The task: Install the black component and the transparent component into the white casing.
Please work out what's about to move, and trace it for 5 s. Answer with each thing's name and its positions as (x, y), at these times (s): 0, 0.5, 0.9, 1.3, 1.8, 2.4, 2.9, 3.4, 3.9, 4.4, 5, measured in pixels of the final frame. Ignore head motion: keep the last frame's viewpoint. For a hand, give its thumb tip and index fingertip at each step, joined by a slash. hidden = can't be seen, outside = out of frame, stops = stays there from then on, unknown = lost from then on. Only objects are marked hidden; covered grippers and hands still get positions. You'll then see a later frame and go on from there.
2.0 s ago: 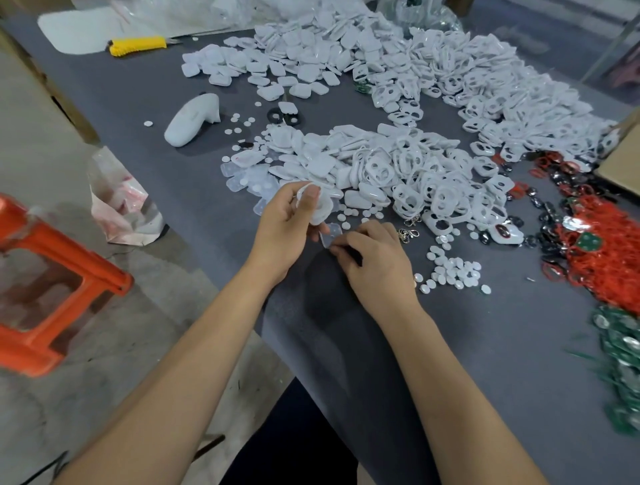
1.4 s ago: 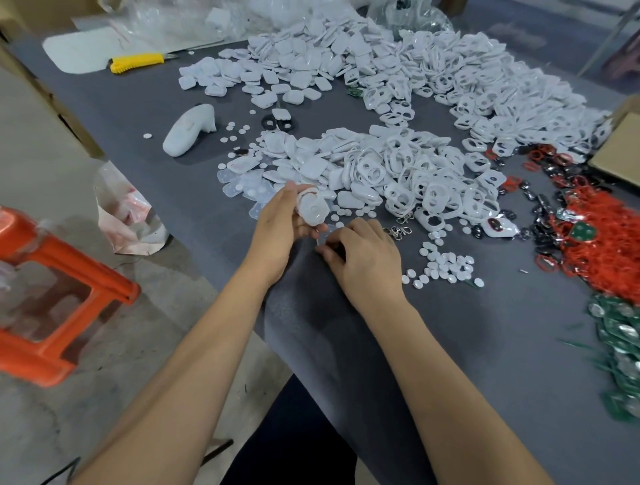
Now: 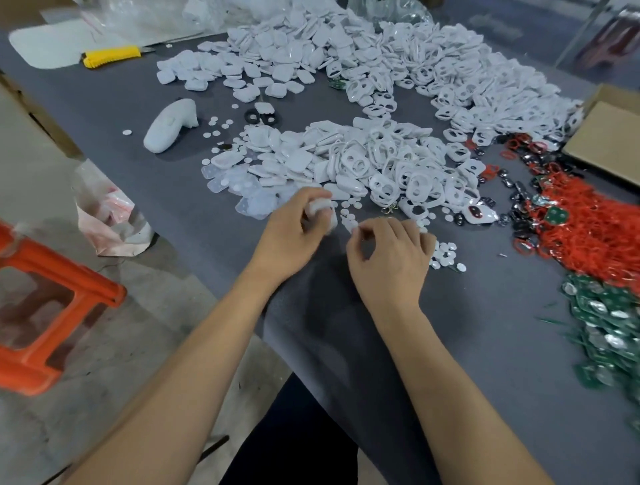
white front casing with holes: (322, 212) (472, 309) (485, 333) (454, 362) (449, 358) (455, 379) stops
white solid back cover: hidden hidden (505, 372) (503, 370) (504, 388) (495, 391) (490, 393) stops
transparent plastic insert: (351, 226) (514, 322) (560, 387) (548, 391) (552, 391) (552, 397) stops
small white round button: hidden hidden hidden hidden hidden hidden (472, 266) (478, 294) (467, 346) stops
green circuit board with battery: hidden hidden (607, 379) (607, 379) (607, 379) (607, 379) (607, 379) (607, 379) (607, 379) (604, 377) (536, 334)
left hand: (326, 208)/(329, 197) (484, 297)/(491, 287) (495, 322)/(506, 322) (505, 385)/(484, 335) (487, 404)/(479, 331) (492, 354)/(485, 316) (458, 258)/(464, 253) (475, 293)/(472, 288) (451, 331)/(470, 324) (473, 310)/(485, 310) (471, 313)/(483, 315)
right hand: (363, 229)/(364, 236) (527, 345)/(530, 335) (569, 410)/(572, 410) (543, 399)/(553, 396) (548, 403)/(553, 387) (503, 391)/(509, 375) (529, 387)/(521, 378) (534, 386)/(523, 378) (541, 386)/(536, 375) (596, 404)/(600, 376) (562, 377)/(542, 340)

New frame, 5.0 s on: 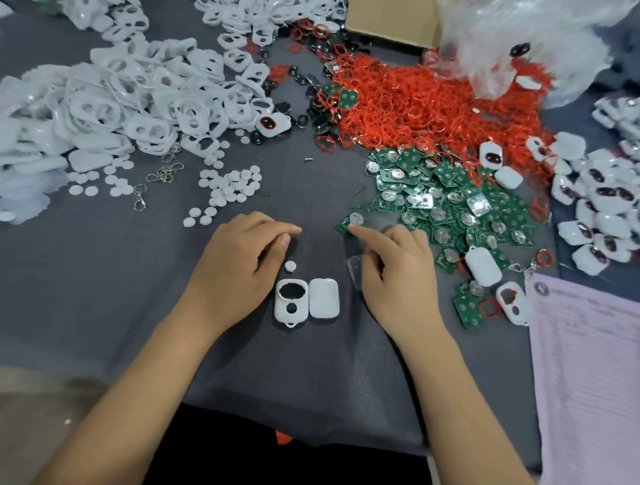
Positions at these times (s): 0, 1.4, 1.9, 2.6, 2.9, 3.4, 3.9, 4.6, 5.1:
transparent plastic insert: (356, 271) (362, 277) (354, 298) stops
green circuit board with battery: (350, 223) (317, 260) stops
black oval component: hidden hidden hidden hidden hidden hidden (319, 143) (309, 131) (305, 215)
left hand: (280, 233)/(297, 229) (292, 255)/(304, 239) (289, 243)/(302, 224) (310, 131)/(314, 120) (314, 132)/(318, 119) (324, 142)/(321, 131) (323, 142)/(315, 133) (312, 133)/(307, 121) (311, 220)/(312, 204)
right hand: (377, 252)/(357, 227) (362, 285)/(364, 280) (361, 290)/(362, 296) (325, 146)/(323, 130) (333, 143)/(328, 141) (350, 137)/(346, 141) (345, 135)/(341, 136) (354, 134)/(350, 132) (374, 254)/(369, 249)

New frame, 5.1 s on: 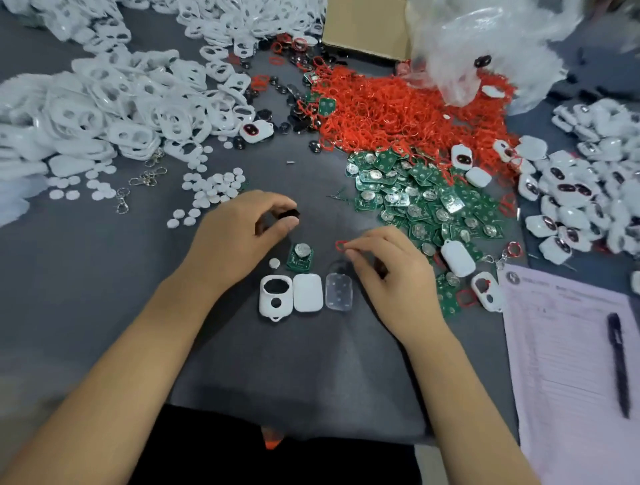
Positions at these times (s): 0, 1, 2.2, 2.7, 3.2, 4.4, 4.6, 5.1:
white front casing with holes: (275, 297) (275, 297) (270, 313) (298, 184) (297, 171) (313, 175) (318, 176) (320, 180)
black oval component: (288, 214) (340, 263) stops
red oval ring: (342, 245) (365, 236) (351, 244) (344, 207) (338, 174) (329, 169) (333, 170) (333, 176)
left hand: (293, 219)/(294, 203) (307, 261)/(298, 258) (278, 335)/(271, 319) (286, 175)/(324, 175) (312, 173)/(300, 155) (311, 178)/(312, 166) (316, 181)/(320, 173) (323, 185)/(325, 185)
right hand: (355, 248)/(350, 245) (376, 241)/(370, 243) (360, 252)/(352, 252) (334, 229)/(334, 212) (326, 182)/(337, 187) (328, 177)/(333, 166) (337, 180)/(340, 162) (342, 182)/(338, 174)

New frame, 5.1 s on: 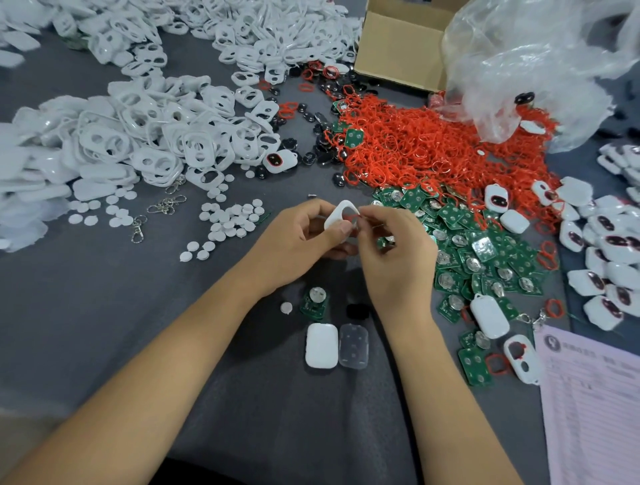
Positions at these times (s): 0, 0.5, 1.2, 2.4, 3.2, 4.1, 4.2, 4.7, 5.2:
white front casing with holes: (342, 217) (338, 215) (343, 225) (341, 234) (341, 240) (349, 232) stops
red oval ring: (356, 217) (351, 218) (352, 220) (352, 225) (351, 230) (351, 224) (352, 221) (354, 225) (370, 223)
left hand: (345, 226)/(347, 225) (335, 213)/(347, 223) (339, 220)/(349, 228) (341, 217)/(346, 233) (342, 231)/(345, 240) (346, 229)/(353, 230) (347, 227)/(353, 227) (345, 221)/(359, 213) (340, 217)/(355, 204)
right hand: (366, 224)/(362, 215) (355, 227)/(353, 211) (356, 230)/(355, 211) (352, 234)/(356, 217) (351, 240)/(355, 225) (360, 224)/(356, 213) (361, 224)/(353, 217) (370, 220)/(346, 229) (372, 216)/(357, 223)

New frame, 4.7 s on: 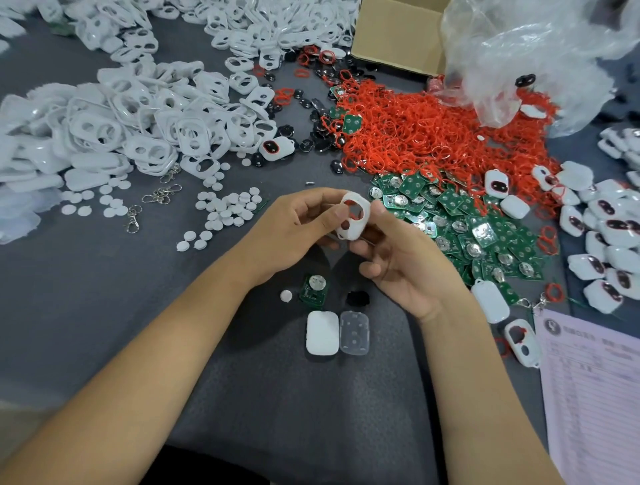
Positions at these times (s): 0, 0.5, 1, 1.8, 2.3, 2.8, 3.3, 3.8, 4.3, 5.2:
white front casing with holes: (352, 215) (350, 216) (340, 211) (344, 200) (349, 211) (343, 215) stops
red oval ring: (353, 211) (370, 209) (347, 213) (319, 217) (358, 201) (353, 205) (350, 208) (351, 213) stops
left hand: (344, 206)/(358, 199) (339, 203)/(354, 190) (337, 208)/(339, 211) (325, 214)/(338, 206) (341, 204)/(353, 207) (339, 201)/(353, 209) (338, 198)/(351, 214) (339, 202)/(356, 214) (337, 202)/(354, 216) (336, 205)/(353, 207)
right hand: (369, 205)/(345, 215) (372, 201)/(357, 209) (356, 208)/(350, 201) (336, 229)/(328, 203) (364, 211)/(366, 192) (362, 217)/(358, 196) (356, 218)/(359, 200) (355, 224)/(359, 208) (351, 220)/(358, 204) (359, 220)/(345, 220)

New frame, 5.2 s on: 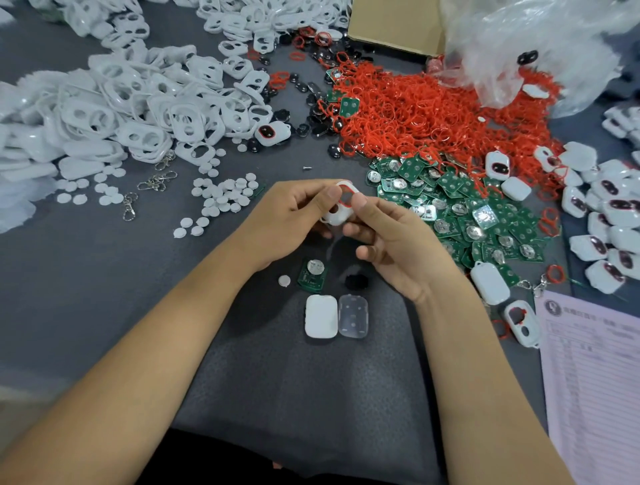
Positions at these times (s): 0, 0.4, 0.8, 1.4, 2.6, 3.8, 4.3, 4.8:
white front casing with holes: (341, 203) (343, 207) (338, 200) (340, 197) (332, 190) (325, 187) (328, 188) (331, 175)
black oval component: (357, 281) (357, 281) (357, 281) (357, 281) (370, 213) (375, 192) (383, 203) (400, 191)
red oval ring: (344, 196) (344, 196) (344, 193) (343, 192) (336, 184) (327, 179) (330, 181) hidden
left hand: (333, 188)/(351, 190) (342, 202)/(355, 199) (337, 194)/(349, 195) (334, 191)/(347, 189) (339, 207)/(335, 172) (338, 194)/(338, 175) (340, 198)/(340, 179) (333, 176)/(343, 185)
right hand: (356, 203)/(343, 204) (355, 199)/(345, 217) (352, 200)/(341, 202) (359, 207)/(353, 216) (365, 215)/(366, 215) (368, 205)/(378, 179) (378, 214)/(385, 193) (400, 190)/(391, 191)

